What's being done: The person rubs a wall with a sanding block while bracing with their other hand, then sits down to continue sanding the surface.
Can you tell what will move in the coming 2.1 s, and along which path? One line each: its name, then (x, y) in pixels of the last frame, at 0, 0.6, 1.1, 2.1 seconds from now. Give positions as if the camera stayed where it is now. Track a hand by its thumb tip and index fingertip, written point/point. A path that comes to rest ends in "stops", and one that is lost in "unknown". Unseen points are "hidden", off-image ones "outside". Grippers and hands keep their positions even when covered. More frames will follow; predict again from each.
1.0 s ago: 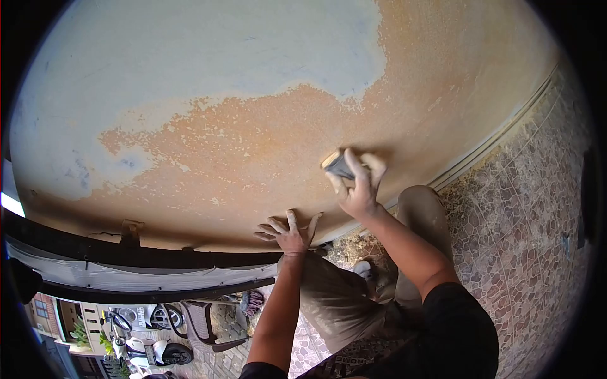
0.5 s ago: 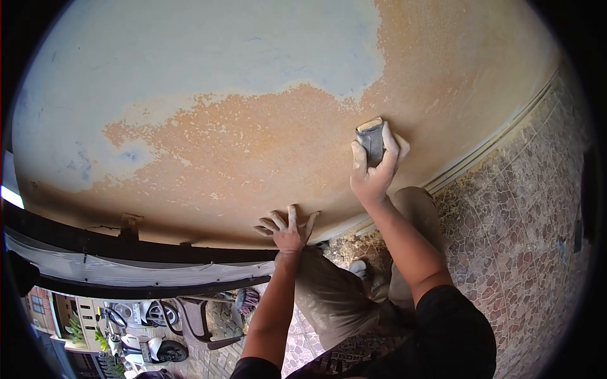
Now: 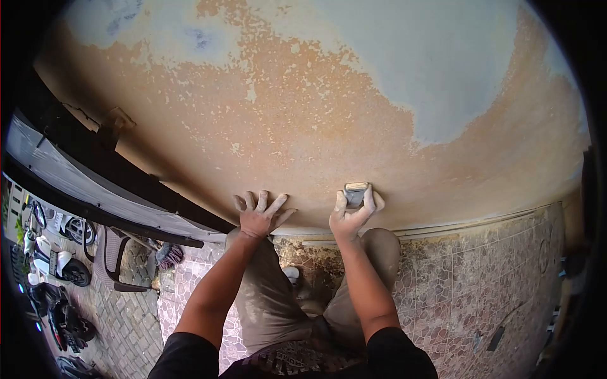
sanding block with dark sandpaper: (357, 194) (368, 184) (400, 178) (319, 201)
right hand: (341, 190)/(371, 184) (350, 180)/(383, 174) (376, 172)/(411, 171) (315, 200)/(335, 189)

